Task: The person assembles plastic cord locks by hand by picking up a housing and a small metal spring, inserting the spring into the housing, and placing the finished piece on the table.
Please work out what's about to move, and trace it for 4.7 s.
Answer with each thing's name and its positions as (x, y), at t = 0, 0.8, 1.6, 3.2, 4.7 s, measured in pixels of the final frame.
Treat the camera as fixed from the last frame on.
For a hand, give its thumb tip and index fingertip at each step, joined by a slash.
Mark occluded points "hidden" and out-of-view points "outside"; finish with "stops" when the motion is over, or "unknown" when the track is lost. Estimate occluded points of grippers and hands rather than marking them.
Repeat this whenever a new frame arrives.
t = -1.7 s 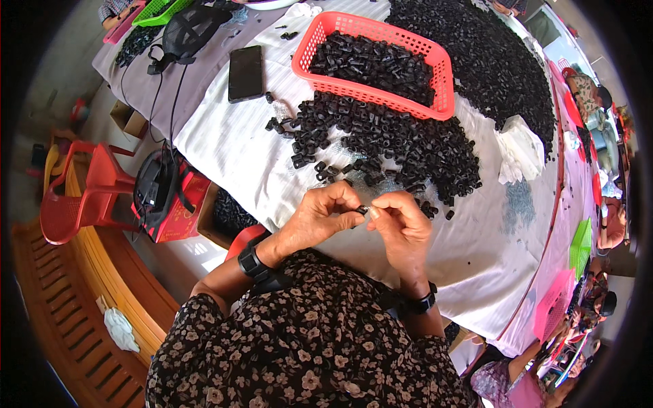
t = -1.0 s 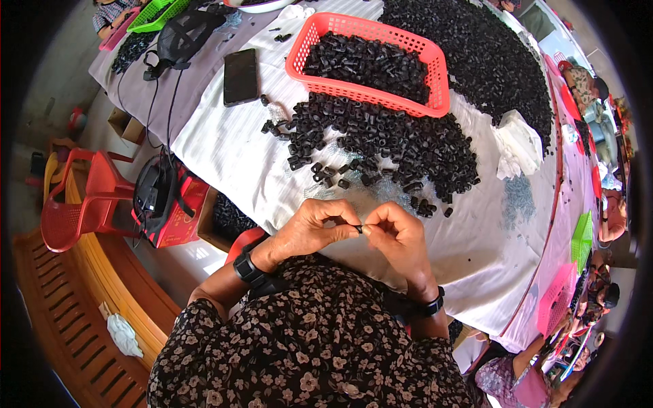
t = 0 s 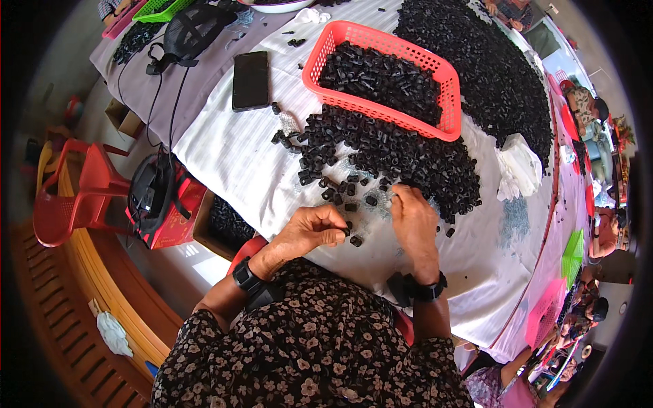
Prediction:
black cord lock housing: (346, 232) (347, 231) (354, 220) hidden hidden
left hand: (344, 235)/(345, 230) (344, 234)/(346, 230) (349, 227)/(351, 220) (349, 224)/(346, 225) (354, 215)/(357, 213)
right hand: (398, 198)/(398, 189) (367, 185)/(369, 179) (370, 217)/(366, 209) (349, 231)/(348, 215) (353, 220)/(359, 198)

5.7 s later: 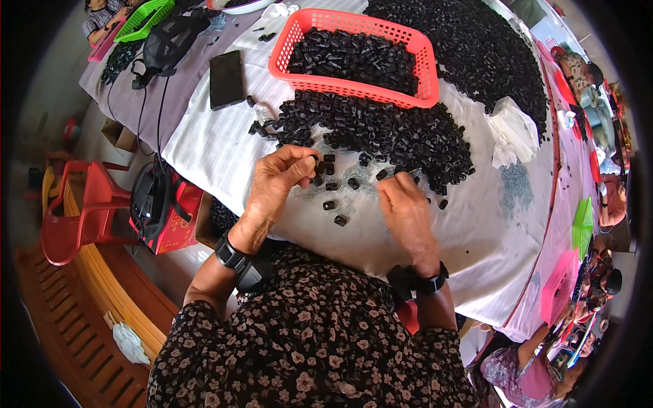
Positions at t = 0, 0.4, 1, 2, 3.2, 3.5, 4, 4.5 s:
black cord lock housing: (315, 159) (313, 108) hidden hidden hidden hidden hidden hidden
black cord lock housing: (329, 205) (329, 205) (329, 205) (340, 196) (343, 204) (346, 207) (342, 222) (329, 220)
small metal spring: hidden hidden hidden (375, 195) (352, 199) (351, 205) hidden hidden
left hand: (312, 160)/(317, 155) (311, 113)/(311, 108) (318, 79)/(312, 66) (333, 202)/(339, 194) (342, 212)/(349, 197) (343, 214)/(346, 207) (340, 226)/(344, 222) (325, 224)/(329, 219)
right hand: (386, 191)/(385, 189) (377, 190)/(375, 188) (399, 186)/(396, 177) (378, 197)/(377, 191) (358, 198)/(359, 194) (356, 205)/(358, 204) (352, 220)/(353, 219) (363, 191)/(365, 189)

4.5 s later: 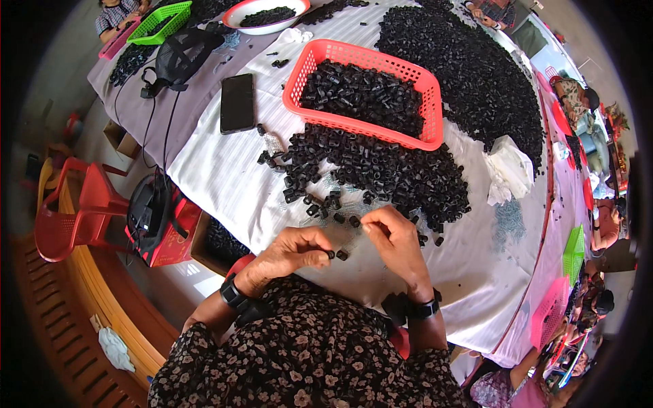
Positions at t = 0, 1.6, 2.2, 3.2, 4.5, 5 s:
black cord lock housing: (331, 254) (316, 253) (316, 246) (343, 237) hidden hidden
left hand: (327, 258)/(331, 253) (313, 256)/(317, 252) (313, 247)/(317, 246) (341, 241)/(342, 236) (334, 223)/(333, 229) (337, 223)/(339, 222)
right hand: (364, 228)/(366, 227) (382, 210)/(378, 203) (365, 212)/(365, 202) (353, 234)/(353, 227) (336, 233)/(338, 213) (339, 227)/(344, 203)

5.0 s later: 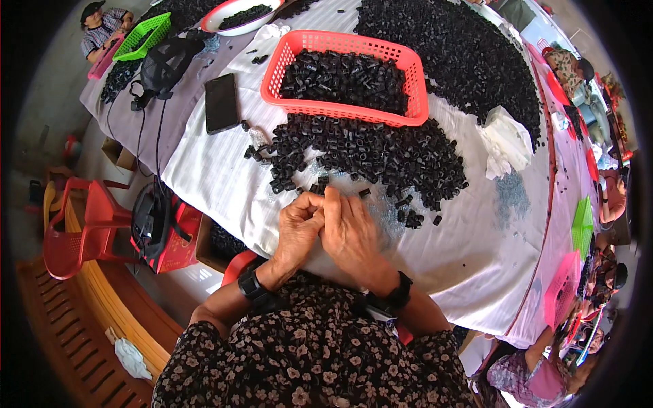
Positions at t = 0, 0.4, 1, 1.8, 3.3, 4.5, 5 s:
black cord lock housing: (335, 241) (335, 241) (335, 241) (335, 241) (341, 228) (337, 220) (349, 225)
small metal spring: hidden hidden hidden hidden (350, 229) (371, 222) (372, 222)
left hand: (328, 209)/(330, 208) (328, 209)/(331, 211) (328, 211)/(331, 211) (310, 67)/(308, 64) (340, 238)/(339, 221) (342, 228)/(343, 219) (351, 234)/(346, 226)
right hand: (330, 213)/(331, 187) (330, 214)/(332, 185) (326, 217)/(334, 190) (361, 226)/(359, 224) (355, 232)/(357, 223) (377, 223)/(369, 213) (377, 220)/(375, 215)

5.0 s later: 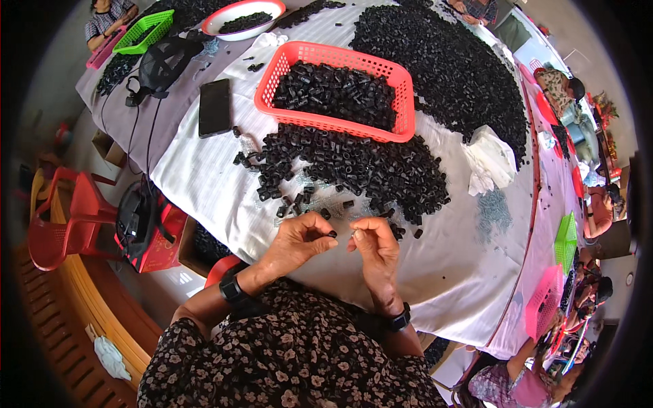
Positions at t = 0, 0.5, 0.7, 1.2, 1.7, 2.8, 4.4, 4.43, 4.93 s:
black cord lock housing: (332, 235) (335, 233) (332, 230) (331, 230) (340, 224) (349, 225) (340, 238) (340, 238) (319, 225)
small metal spring: (354, 233) (343, 233) (341, 232) (340, 233) (367, 220) (356, 225) hidden hidden hidden
left hand: (334, 244)/(329, 235) (338, 240)/(333, 229) (336, 240)/(330, 229) (335, 236)/(329, 230) (340, 233)/(340, 224) (348, 232)/(346, 220) (339, 242)/(340, 239) (339, 242)/(340, 239) (317, 229)/(319, 226)
right hand: (359, 231)/(357, 226) (344, 234)/(348, 227) (344, 235)/(348, 230) (342, 235)/(347, 232) (372, 223)/(375, 220) (361, 226)/(361, 222) (350, 242)/(349, 236) (350, 243)/(349, 236) (342, 193)/(347, 190)

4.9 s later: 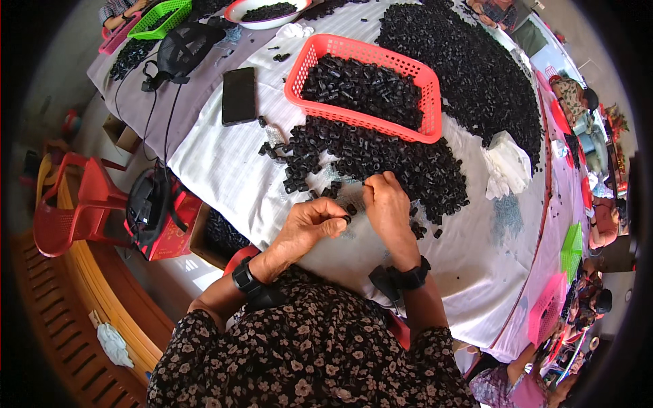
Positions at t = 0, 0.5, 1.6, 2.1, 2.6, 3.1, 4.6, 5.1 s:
left hand: (345, 223)/(345, 220) (339, 216)/(339, 215) (353, 223)/(353, 221) (355, 227)/(355, 226) (348, 230)/(349, 229) (347, 231)/(347, 231) (331, 85)/(319, 68) (374, 227)/(380, 217)
right hand: (367, 187)/(372, 186) (377, 180)/(378, 176) (367, 221)/(366, 213) (366, 228)/(364, 212) (347, 234)/(349, 216) (346, 238)/(346, 221) (362, 231)/(363, 222) (378, 221)/(380, 220)

